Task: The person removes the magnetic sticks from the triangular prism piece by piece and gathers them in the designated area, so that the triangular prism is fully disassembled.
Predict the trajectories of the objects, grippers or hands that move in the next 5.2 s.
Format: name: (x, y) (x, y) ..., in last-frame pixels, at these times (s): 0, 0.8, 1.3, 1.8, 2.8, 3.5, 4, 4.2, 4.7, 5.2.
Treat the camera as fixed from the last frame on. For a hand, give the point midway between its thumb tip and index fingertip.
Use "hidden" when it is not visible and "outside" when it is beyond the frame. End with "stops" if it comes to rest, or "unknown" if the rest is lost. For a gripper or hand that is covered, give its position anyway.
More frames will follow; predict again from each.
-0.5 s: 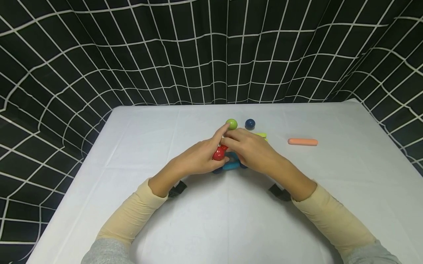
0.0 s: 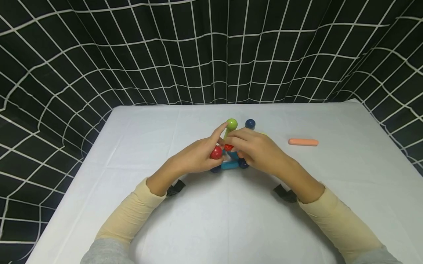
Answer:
short red magnetic stick: (229, 147) (252, 144) (261, 152) stops
long peach magnetic stick: (240, 154) (238, 144) (238, 144) (238, 144) (238, 144) (238, 144) (237, 149) stops
right hand: (237, 145) (257, 145) (265, 155) (267, 165) (265, 160) (241, 129) (230, 130) (230, 132) (232, 132) (234, 132)

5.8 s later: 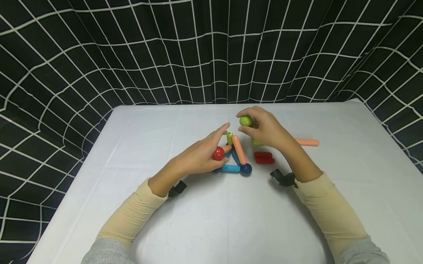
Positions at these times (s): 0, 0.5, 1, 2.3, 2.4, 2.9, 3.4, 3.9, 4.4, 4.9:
green magnetic ball: (246, 121) (264, 113) (267, 121) stops
short green magnetic stick: (229, 138) (229, 138) (229, 138) (229, 138) (229, 138) (229, 138) (229, 138) (231, 139) (241, 140) (241, 144)
left hand: (233, 142) (233, 142) (233, 142) (233, 142) (233, 142) (233, 147) (229, 155) (232, 156) stops
right hand: (243, 123) (262, 111) (267, 120) (267, 122) (267, 121) (269, 118) (248, 124) (237, 137) (239, 147) (240, 149)

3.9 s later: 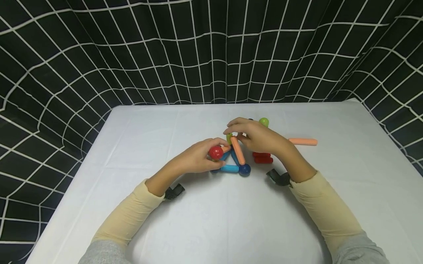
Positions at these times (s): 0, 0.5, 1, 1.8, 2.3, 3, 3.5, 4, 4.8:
short green magnetic stick: (229, 139) (240, 140) (240, 144) (250, 130) (258, 134) (260, 143) stops
right hand: (236, 136) (238, 146) (239, 149) (250, 131) (257, 138) (260, 147) (270, 146) stops

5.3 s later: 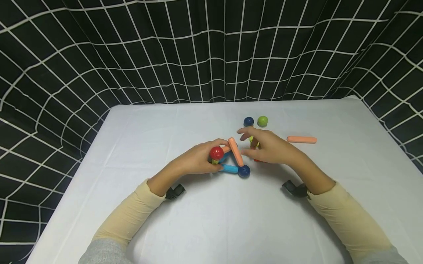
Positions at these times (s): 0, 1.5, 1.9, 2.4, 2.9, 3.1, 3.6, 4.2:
long peach magnetic stick: (236, 152) (253, 171) (254, 171) (254, 172) (262, 173) (270, 168) (287, 157) (300, 149)
right hand: (244, 143) (256, 174) (257, 175) (258, 176) (261, 177) (268, 173) (284, 158) (296, 152)

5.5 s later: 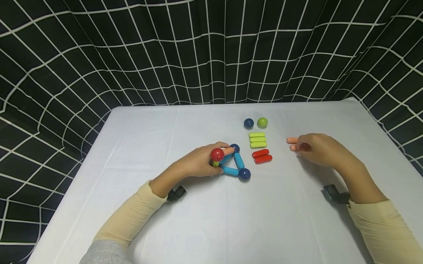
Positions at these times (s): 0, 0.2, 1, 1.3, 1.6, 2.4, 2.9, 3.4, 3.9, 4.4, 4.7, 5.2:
red magnetic ball: (217, 155) (217, 155) (217, 155) (217, 155) (217, 155) (217, 155) hidden hidden hidden hidden (231, 134) (231, 125)
right hand: (301, 154) (301, 154) (276, 157) (270, 158) (270, 160) (228, 160) (218, 160) (217, 161) (214, 159) (228, 148) (232, 138) (232, 129)

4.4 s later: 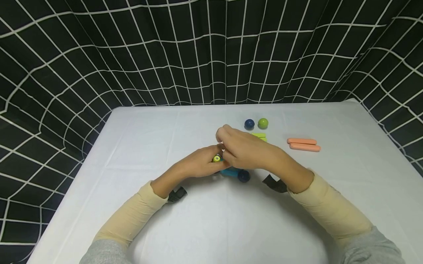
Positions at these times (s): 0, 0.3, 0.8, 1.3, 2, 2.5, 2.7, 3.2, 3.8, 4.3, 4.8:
red magnetic ball: hidden (232, 135) (231, 126) (235, 124) stops
right hand: (228, 148) (233, 138) (233, 130) (237, 127) (238, 129) (236, 130) (236, 144) (236, 156) (236, 155) stops

